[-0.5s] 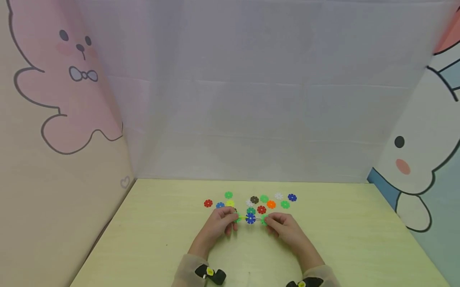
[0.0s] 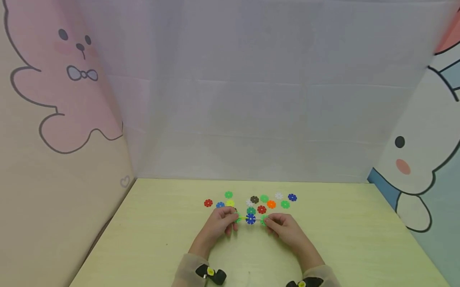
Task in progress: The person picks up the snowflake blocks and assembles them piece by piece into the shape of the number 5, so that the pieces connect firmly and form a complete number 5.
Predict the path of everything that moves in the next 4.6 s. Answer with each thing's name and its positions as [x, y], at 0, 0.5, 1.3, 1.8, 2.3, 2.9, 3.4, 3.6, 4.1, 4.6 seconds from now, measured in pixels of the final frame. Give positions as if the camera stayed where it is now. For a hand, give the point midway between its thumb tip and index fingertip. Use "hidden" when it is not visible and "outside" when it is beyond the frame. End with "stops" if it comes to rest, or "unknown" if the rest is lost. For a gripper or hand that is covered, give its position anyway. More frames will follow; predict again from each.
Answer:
dark blue snowflake block: [251, 219] [251, 219] [252, 220] [252, 223] [250, 213] [246, 206] stops
white snowflake block: [257, 219] [257, 219] [259, 221] [259, 221] [257, 209] [250, 201] stops
light green snowflake block: [264, 220] [265, 221] [265, 222] [265, 219] [262, 205] [254, 196] stops
red snowflake block: [262, 210] [262, 210] [262, 210] [262, 210] [262, 210] [262, 210] [260, 210] [261, 209] [258, 224] [260, 219]
right hand: [263, 222] [263, 223] [263, 225] [264, 221] [263, 216] [262, 210] [259, 208] [260, 211] [260, 228] [260, 222]

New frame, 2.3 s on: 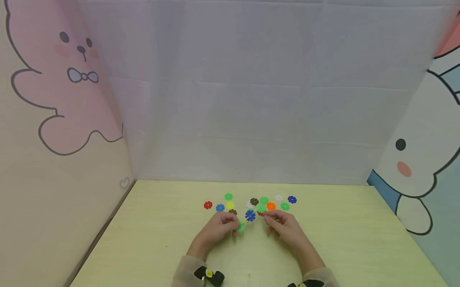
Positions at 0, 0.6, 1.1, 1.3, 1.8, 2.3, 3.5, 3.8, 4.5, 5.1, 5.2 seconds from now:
light green snowflake block: [240, 226] [239, 221] [239, 221] [239, 221] [239, 222] [239, 221] [246, 219] [246, 220] [246, 222] [243, 219] [242, 219]
yellow snowflake block: [245, 221] [242, 214] [242, 215] [243, 215] [243, 215] [242, 214] [246, 211] [245, 213] [245, 214] [243, 212] [242, 212]
dark blue snowflake block: [250, 215] [246, 208] [246, 208] [246, 209] [247, 209] [247, 208] [247, 205] [246, 206] [246, 208] [243, 205] [242, 205]
white snowflake block: [257, 211] [250, 202] [250, 204] [251, 204] [251, 204] [250, 203] [248, 199] [246, 200] [246, 202] [244, 200] [243, 199]
light green snowflake block: [262, 207] [254, 198] [254, 199] [254, 198] [255, 199] [254, 198] [248, 192] [247, 194] [248, 196] [245, 194] [244, 193]
red snowflake block: [261, 214] [261, 214] [260, 212] [261, 211] [258, 226] [260, 221] [254, 220] [253, 220] [252, 222] stops
right hand: [263, 218] [262, 212] [259, 210] [260, 213] [260, 230] [260, 224] [251, 223] [250, 224] [248, 226] [251, 221] [257, 219]

